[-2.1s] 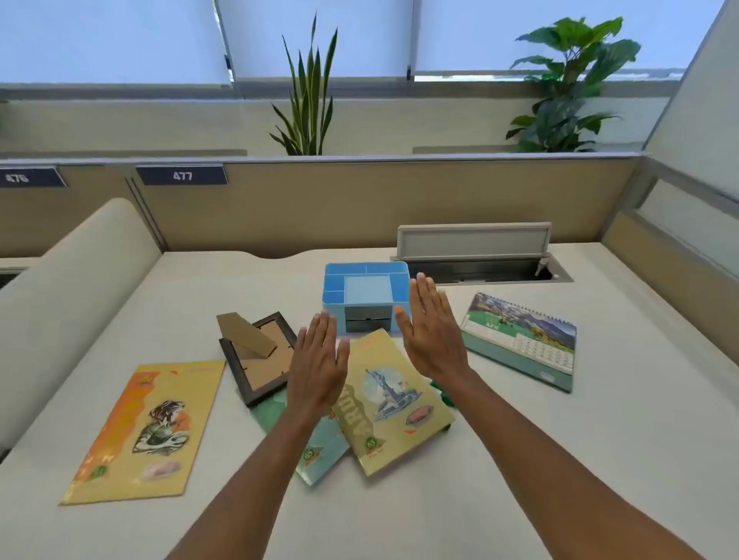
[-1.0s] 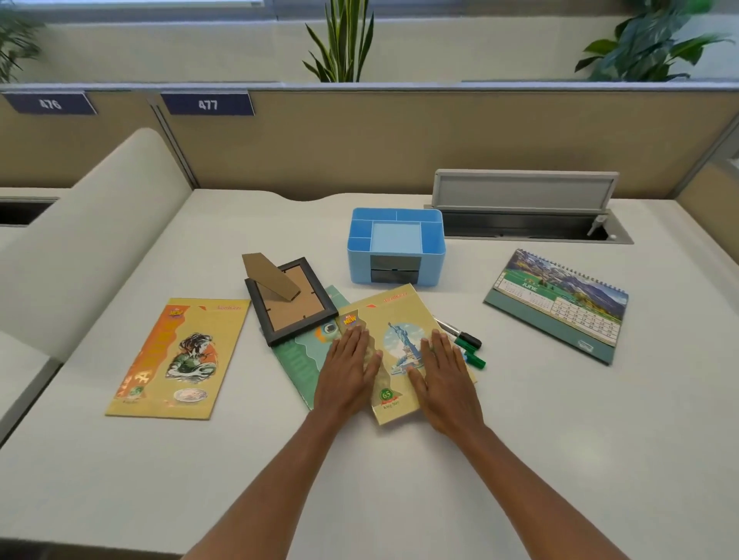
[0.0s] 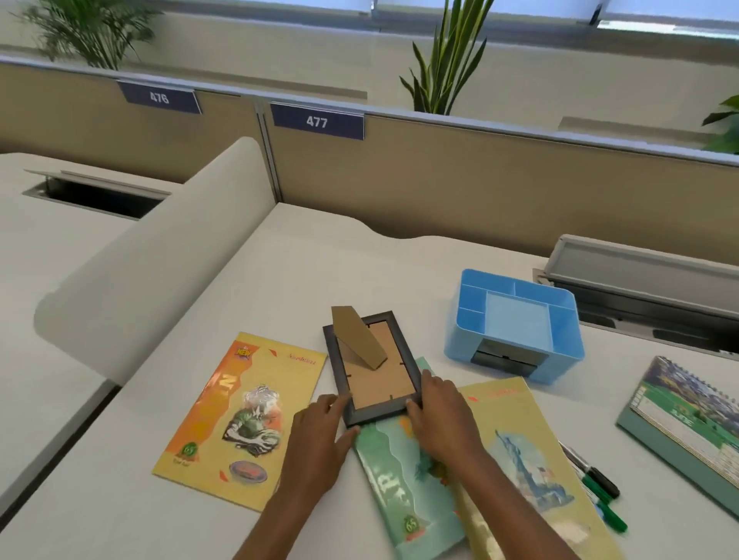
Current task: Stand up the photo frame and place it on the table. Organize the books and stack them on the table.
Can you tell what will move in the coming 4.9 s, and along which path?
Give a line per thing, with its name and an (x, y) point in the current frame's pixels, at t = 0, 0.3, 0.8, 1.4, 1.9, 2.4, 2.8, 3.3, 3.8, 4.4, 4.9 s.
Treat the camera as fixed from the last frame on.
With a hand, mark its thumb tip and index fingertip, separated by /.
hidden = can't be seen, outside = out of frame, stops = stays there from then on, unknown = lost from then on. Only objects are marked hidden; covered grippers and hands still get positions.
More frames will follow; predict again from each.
dark wooden photo frame: (374, 367) (372, 361) (374, 329) (366, 285) stops
green parrot notebook: (410, 468) (410, 468) (410, 468) (410, 468) (410, 468) (410, 468) (410, 468) (410, 468) (410, 468) (398, 452) (401, 444)
left hand: (360, 426)/(353, 392) (349, 429)/(348, 401) (341, 364)/(340, 340) (328, 303)/(331, 293) (326, 293)/(327, 284) (329, 298)/(328, 287) (331, 301)/(326, 291) (329, 304)/(324, 289) (296, 335)/(299, 328) (374, 458)/(372, 482) (364, 443)/(375, 434)
right hand: (411, 395)/(422, 377) (397, 401)/(412, 364) (412, 345)/(405, 333) (401, 265)/(403, 260) (397, 244)/(396, 243) (400, 244)/(395, 242) (401, 242)/(395, 241) (401, 243)/(396, 242) (474, 272)/(471, 272) (489, 485)/(487, 465) (506, 456)/(502, 434)

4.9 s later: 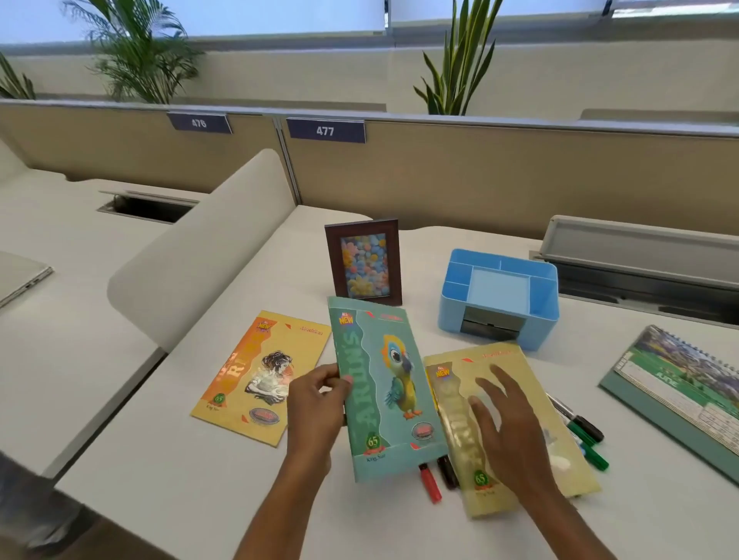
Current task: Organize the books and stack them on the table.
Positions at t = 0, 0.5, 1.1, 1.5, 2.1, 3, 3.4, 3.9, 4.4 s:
green parrot notebook: (385, 387) (330, 368) (279, 378) (275, 380) (271, 379) (267, 377) (265, 377) (255, 374) (255, 374)
tan Statue of Liberty notebook: (505, 424) (505, 424) (505, 424) (505, 424) (505, 424) (505, 424) (505, 424) (504, 426) (516, 409)
left hand: (346, 377)/(355, 369) (268, 355)/(277, 349) (232, 358)/(232, 358) (227, 359)/(227, 357) (226, 362)/(225, 362) (226, 388)/(216, 377) (225, 380)/(213, 371) (368, 426)/(374, 414) (318, 430)/(325, 415)
right hand: (474, 396)/(476, 383) (374, 368)/(370, 364) (310, 379)/(309, 389) (302, 380)/(304, 391) (300, 386)/(303, 394) (376, 425)/(386, 431) (438, 392)/(457, 400) (524, 414)/(547, 419) (552, 391)/(554, 387)

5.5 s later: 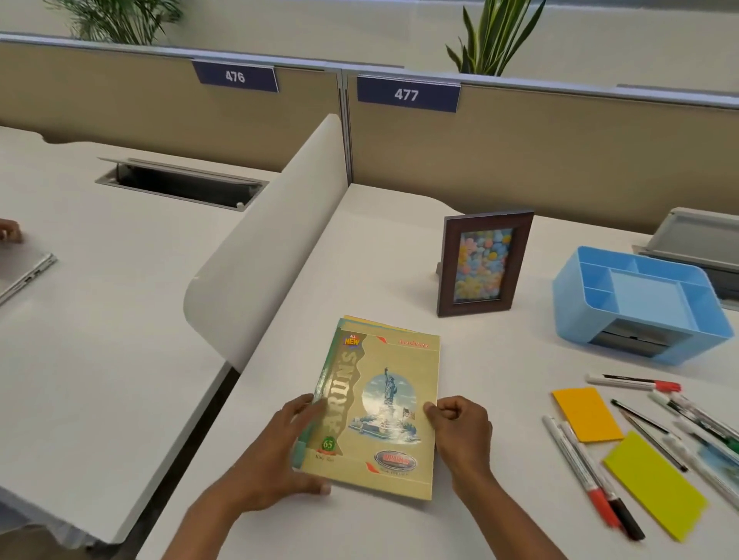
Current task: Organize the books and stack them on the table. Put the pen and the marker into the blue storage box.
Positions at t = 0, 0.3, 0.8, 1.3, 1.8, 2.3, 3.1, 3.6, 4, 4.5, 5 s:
tan Statue of Liberty notebook: (378, 404) (374, 402) (374, 398) (369, 397) (372, 397) (365, 393) (358, 388) stops
black-capped marker: (707, 418) (707, 418) (707, 418) (707, 418) (707, 418) (707, 418) (707, 418) (724, 429) outside outside (629, 259)
red-capped marker: (634, 382) (634, 382) (634, 382) (634, 382) (634, 382) (634, 382) (634, 382) (654, 385) (663, 394) (669, 346) (623, 305)
left hand: (332, 487)/(327, 398) (328, 473)/(328, 401) (324, 468)/(326, 398) (323, 475)/(325, 400) (329, 417)/(330, 382) (326, 403)/(318, 371) (657, 412)/(667, 400) (679, 387)/(671, 373) (670, 392)/(677, 385) (700, 350)/(705, 335) (631, 292)/(626, 257)
right hand: (427, 404)/(431, 413) (424, 397)/(432, 416) (420, 398)/(430, 411) (421, 409)/(428, 414) (413, 435)/(422, 428) (485, 426)/(488, 425) outside outside outside outside (642, 252)/(643, 232)

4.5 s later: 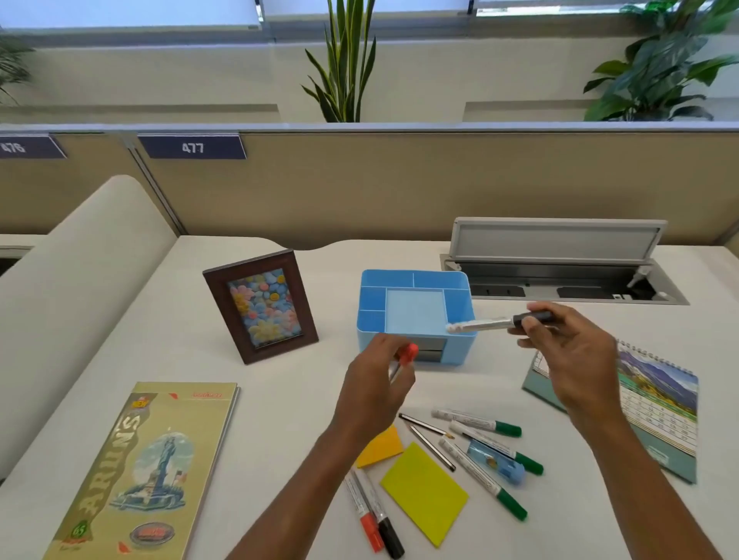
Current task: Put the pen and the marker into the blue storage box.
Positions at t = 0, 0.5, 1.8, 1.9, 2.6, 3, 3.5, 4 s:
black-capped marker: (502, 323) (377, 280) stops
red-capped marker: (403, 359) (341, 333) (376, 301) stops
green-capped marker: (477, 423) (477, 423) (477, 423) (472, 421) (508, 375) (507, 337) (457, 262) (428, 253)
green-capped marker: (497, 448) (497, 448) (497, 448) (497, 448) (463, 433) (467, 435) (442, 351) (356, 261)
left hand: (413, 361)/(415, 346) (337, 321)/(320, 292) (373, 314)/(366, 302) (402, 356)/(398, 348) (534, 468)/(532, 443) (509, 484)/(521, 470) (446, 356)/(443, 332) (352, 257)/(348, 235)
right hand: (527, 323)/(526, 304) (378, 274)/(377, 255) (489, 398)/(486, 389) (498, 417)/(493, 398) (512, 371)/(513, 360) (517, 330)/(515, 305) (475, 244)/(474, 223) (443, 235)/(443, 218)

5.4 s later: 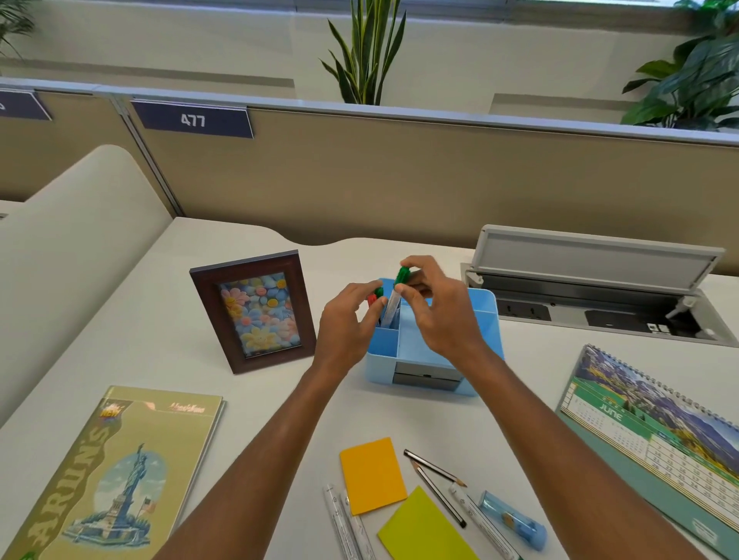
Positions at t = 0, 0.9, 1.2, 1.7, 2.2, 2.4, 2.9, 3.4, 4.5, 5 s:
green-capped marker: (487, 525) (487, 525) outside (567, 559) (512, 386) (473, 349) (426, 290) (398, 294) (394, 300) (394, 300)
red-capped marker: (339, 523) (339, 523) (339, 523) (339, 523) outside outside (312, 464) (377, 272) (390, 309) (390, 309)
left hand: (383, 300)/(380, 281) (452, 455)/(452, 445) (497, 546)/(499, 529) (523, 537)/(521, 516) outside outside (315, 474)/(318, 452) (382, 277)/(371, 234) (382, 321)/(377, 286) (369, 374)/(368, 346)
right hand: (399, 285)/(402, 264) (520, 431)/(513, 431) (544, 533)/(548, 531) (556, 534)/(548, 516) (524, 344)/(541, 322) (491, 311)/(505, 291) (436, 264)/(443, 250) (396, 284)/(407, 263) (383, 487)/(398, 491) outside/(381, 555)

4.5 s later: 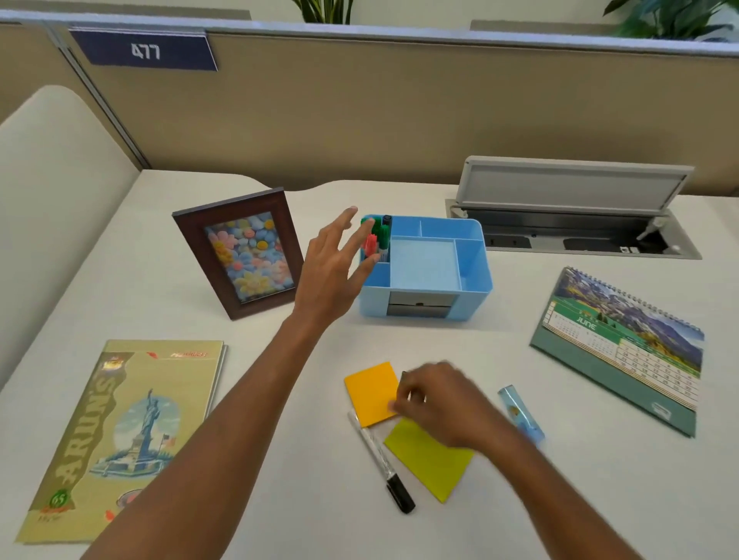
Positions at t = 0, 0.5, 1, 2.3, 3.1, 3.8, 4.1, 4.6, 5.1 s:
black-capped marker: (382, 463) (364, 447) (396, 225) (367, 243) stops
short black and silver pencil: (429, 387) (429, 387) (429, 387) (429, 387) (429, 387) (451, 394) (452, 375) (472, 342) (443, 267)
short black and silver pencil: (434, 409) (434, 409) (434, 409) (434, 409) (432, 408) (440, 416) (442, 411) (372, 283) (380, 280)
left hand: (374, 253)/(367, 220) (366, 305)/(362, 280) (359, 322)/(362, 284) (364, 291)/(359, 279) (402, 406)/(410, 398) (423, 437)/(435, 427) (418, 424)/(437, 413) (369, 298)/(370, 293) (374, 281)/(380, 281)
right hand: (387, 399)/(401, 402) (387, 460)/(390, 454) (412, 212)/(409, 207) (363, 228)/(364, 224) (463, 365)/(459, 363) (456, 390)/(455, 390) (467, 387)/(468, 391) (496, 351)/(493, 350) (466, 272)/(463, 271)

